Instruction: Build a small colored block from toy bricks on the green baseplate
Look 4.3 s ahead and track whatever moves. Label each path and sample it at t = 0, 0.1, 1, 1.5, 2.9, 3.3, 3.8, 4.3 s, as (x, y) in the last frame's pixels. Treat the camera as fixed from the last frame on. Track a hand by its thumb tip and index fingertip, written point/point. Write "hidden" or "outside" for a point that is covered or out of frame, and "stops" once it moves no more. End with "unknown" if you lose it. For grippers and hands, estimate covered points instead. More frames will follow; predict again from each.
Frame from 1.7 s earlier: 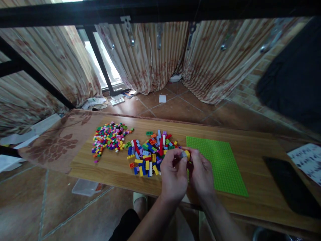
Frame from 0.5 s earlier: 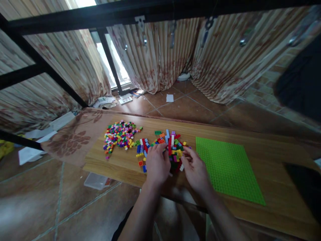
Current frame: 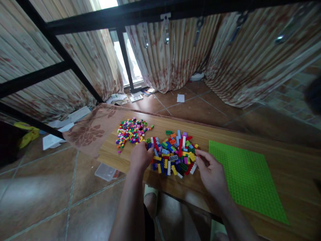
blue and green brick cluster: hidden hidden hidden hidden (208, 158) (200, 151) (188, 146) (178, 143)
left hand: (151, 148)/(148, 148) (152, 148)/(150, 147) (168, 146)/(168, 138) (166, 148)/(168, 140) (215, 165)/(211, 168) (206, 153)/(202, 156) (203, 150)/(197, 150) (190, 145)/(185, 145)
right hand: (196, 156)/(194, 152) (195, 156)/(193, 152) (198, 156)/(195, 153) (199, 156)/(195, 153) (218, 150)/(208, 153) (216, 149)/(208, 153) (203, 152)/(197, 148) (207, 150)/(201, 148)

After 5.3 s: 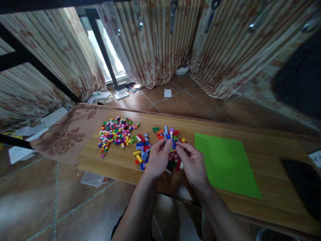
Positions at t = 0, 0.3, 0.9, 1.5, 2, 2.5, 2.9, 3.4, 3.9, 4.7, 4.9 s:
blue and green brick cluster: (172, 143) (171, 143) (183, 144) (188, 149) (190, 151) hidden hidden hidden hidden hidden hidden
lime green brick: hidden hidden hidden (184, 151) (177, 145) (171, 140) hidden hidden hidden hidden hidden
left hand: (175, 140)/(175, 146) (174, 139)/(175, 147) (181, 144)/(187, 150) (183, 143)/(185, 146) (179, 140)/(180, 145) (153, 137)/(156, 139) (145, 144)/(151, 141) (141, 160)/(134, 143) (146, 166)/(136, 144) (145, 166)/(144, 161) (143, 163)/(145, 160)
right hand: (176, 147)/(173, 145) (185, 143)/(178, 142) (192, 143)/(183, 142) (192, 139)/(187, 144) (182, 141)/(180, 144) (169, 132)/(167, 134) (152, 141)/(148, 140) (174, 163)/(182, 142) (158, 170)/(170, 147) (156, 162)/(155, 151) (151, 165)/(150, 154)

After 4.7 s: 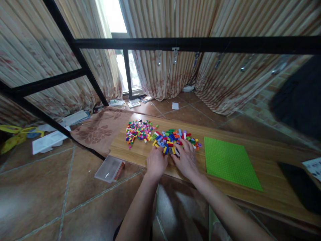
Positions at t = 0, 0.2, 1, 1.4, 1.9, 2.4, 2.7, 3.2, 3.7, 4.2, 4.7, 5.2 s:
blue brick: hidden hidden (181, 157) (192, 152) (188, 154) hidden hidden hidden hidden hidden hidden hidden
red, white and purple brick cluster: hidden hidden hidden hidden hidden hidden hidden hidden hidden (196, 147) (200, 144) (202, 145)
left hand: (166, 156)/(164, 152) (163, 154)/(165, 152) (183, 154)/(182, 161) (175, 151)/(172, 157) (166, 152)/(168, 152) (172, 160)/(171, 159) (169, 145)/(167, 142) (174, 141)/(169, 139) (173, 139)/(170, 136) (196, 141)/(198, 144) (206, 144)/(204, 146) (205, 143)/(205, 146)
right hand: (173, 154)/(174, 145) (170, 156)/(169, 147) (178, 163)/(177, 154) (191, 156)/(189, 149) (192, 157)/(192, 151) (186, 157)/(186, 156) (191, 156)/(190, 156) (194, 156)/(192, 155) (199, 152)/(196, 152) (203, 147)/(199, 142) (204, 146)/(203, 144) (212, 143)/(206, 141)

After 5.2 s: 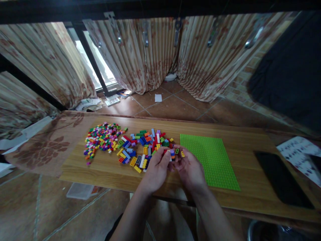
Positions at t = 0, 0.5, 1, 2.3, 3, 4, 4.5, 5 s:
right hand: (182, 149)/(175, 147) (176, 150)/(172, 154) (184, 149)/(177, 151) (175, 151)/(172, 155) (176, 150)/(173, 150) (137, 141)/(135, 139) (153, 145)/(148, 143) (160, 163)/(158, 160)

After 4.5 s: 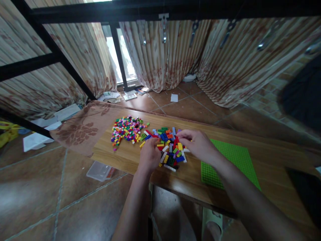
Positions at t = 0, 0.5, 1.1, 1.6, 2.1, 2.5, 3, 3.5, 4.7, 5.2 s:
left hand: (154, 147)/(160, 141) (161, 145)/(164, 142) (163, 146)/(166, 146) (154, 143)/(156, 141) (173, 162)/(173, 170) (181, 182)/(185, 186) (177, 170)/(175, 180) (181, 170)/(181, 176) (162, 150)/(161, 142) (137, 149)/(135, 143)
right hand: (179, 142)/(174, 139) (182, 159)/(180, 157) (193, 147)/(189, 141) (189, 144)/(183, 138) (189, 131)/(183, 127) (185, 131)/(178, 128) (189, 137)/(184, 132) (185, 138)/(183, 138) (183, 147)/(181, 145) (154, 137)/(152, 136)

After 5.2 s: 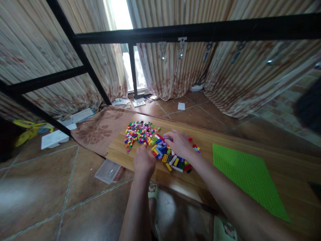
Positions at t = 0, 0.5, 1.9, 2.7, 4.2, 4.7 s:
green baseplate: (247, 179) (247, 179) (247, 179) (247, 179) (236, 172) (240, 177)
left hand: (150, 151)/(148, 145) (158, 155)/(158, 148) (232, 195)/(232, 184) (213, 172)/(209, 165) (218, 190)/(218, 182) (222, 198)/(219, 188)
right hand: (166, 140)/(164, 139) (171, 144)/(167, 146) (258, 202)/(258, 190) (253, 190)/(249, 184) (243, 192)/(244, 190) (247, 200)/(248, 197)

